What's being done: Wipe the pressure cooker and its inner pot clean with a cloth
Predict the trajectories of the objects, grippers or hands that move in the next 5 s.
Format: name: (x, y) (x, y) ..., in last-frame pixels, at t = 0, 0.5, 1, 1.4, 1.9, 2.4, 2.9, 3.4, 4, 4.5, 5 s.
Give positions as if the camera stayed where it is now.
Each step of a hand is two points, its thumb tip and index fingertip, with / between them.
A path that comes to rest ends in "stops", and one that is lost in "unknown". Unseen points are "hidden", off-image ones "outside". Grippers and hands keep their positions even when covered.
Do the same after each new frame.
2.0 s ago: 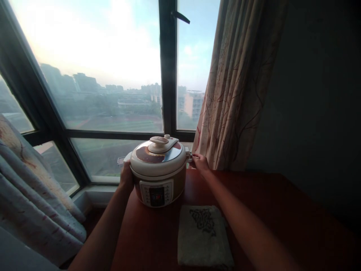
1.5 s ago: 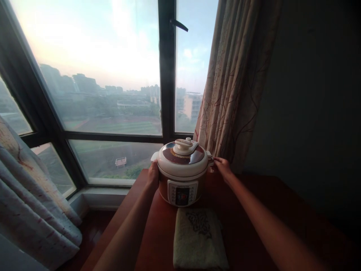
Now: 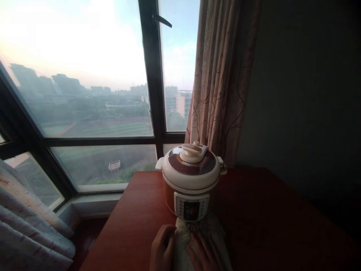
beige patterned cloth: (200, 241) (216, 236) (238, 228) (202, 145) (183, 148) (184, 146) (183, 146) (193, 142) (207, 163) (210, 149) (205, 150)
left hand: (176, 234)/(178, 236) (173, 233)/(175, 233) (158, 217)/(160, 217) (160, 165)/(157, 162) (162, 160)/(165, 159) (160, 163)/(165, 160) stops

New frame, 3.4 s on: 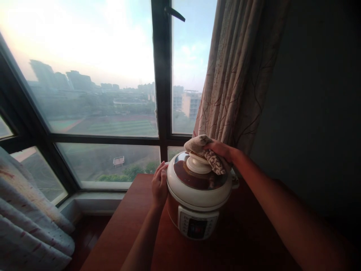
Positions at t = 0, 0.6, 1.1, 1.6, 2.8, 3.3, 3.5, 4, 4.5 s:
beige patterned cloth: (204, 151) (224, 183) (223, 160) (218, 161) (219, 183) (180, 166) (181, 162) (215, 185) (221, 178)
left hand: (163, 171)/(169, 166) (163, 170)/(168, 166) (162, 171)/(168, 166) (162, 171)/(168, 166) (162, 171)/(168, 166) (165, 175)/(167, 173) (165, 176)/(166, 174) (162, 172)/(168, 166) (162, 173)/(168, 167)
right hand: (202, 148)/(197, 148) (233, 196)/(216, 176) (215, 157)/(210, 151) (220, 175)/(212, 157) (211, 199)/(207, 174) (159, 180)/(162, 165) (159, 173)/(163, 162) (208, 207)/(202, 179) (223, 190)/(218, 171)

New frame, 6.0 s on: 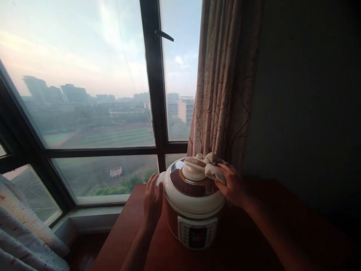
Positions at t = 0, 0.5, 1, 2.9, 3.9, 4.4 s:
beige patterned cloth: (215, 168) (184, 209) (136, 172) (207, 156) (204, 153) (174, 160)
left hand: (160, 183)/(161, 175) (164, 238)/(176, 221) (143, 174)/(144, 167) (207, 162)/(204, 161) (201, 153)/(201, 153) (178, 165)/(180, 165)
right hand: (216, 180)/(209, 167) (170, 243)/(162, 200) (215, 168)/(211, 158) (222, 170)/(216, 166) stops

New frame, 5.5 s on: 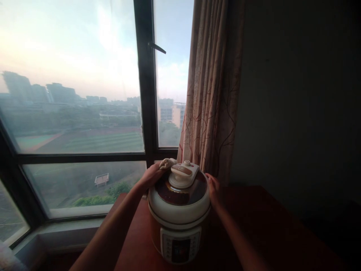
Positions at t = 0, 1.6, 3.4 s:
beige patterned cloth: (165, 165) (243, 223) (217, 198)
left hand: (170, 168)/(171, 167) (212, 238)/(216, 220) (145, 189)/(149, 182)
right hand: (210, 178)/(204, 174) (255, 231)/(246, 223) (211, 209)/(214, 197)

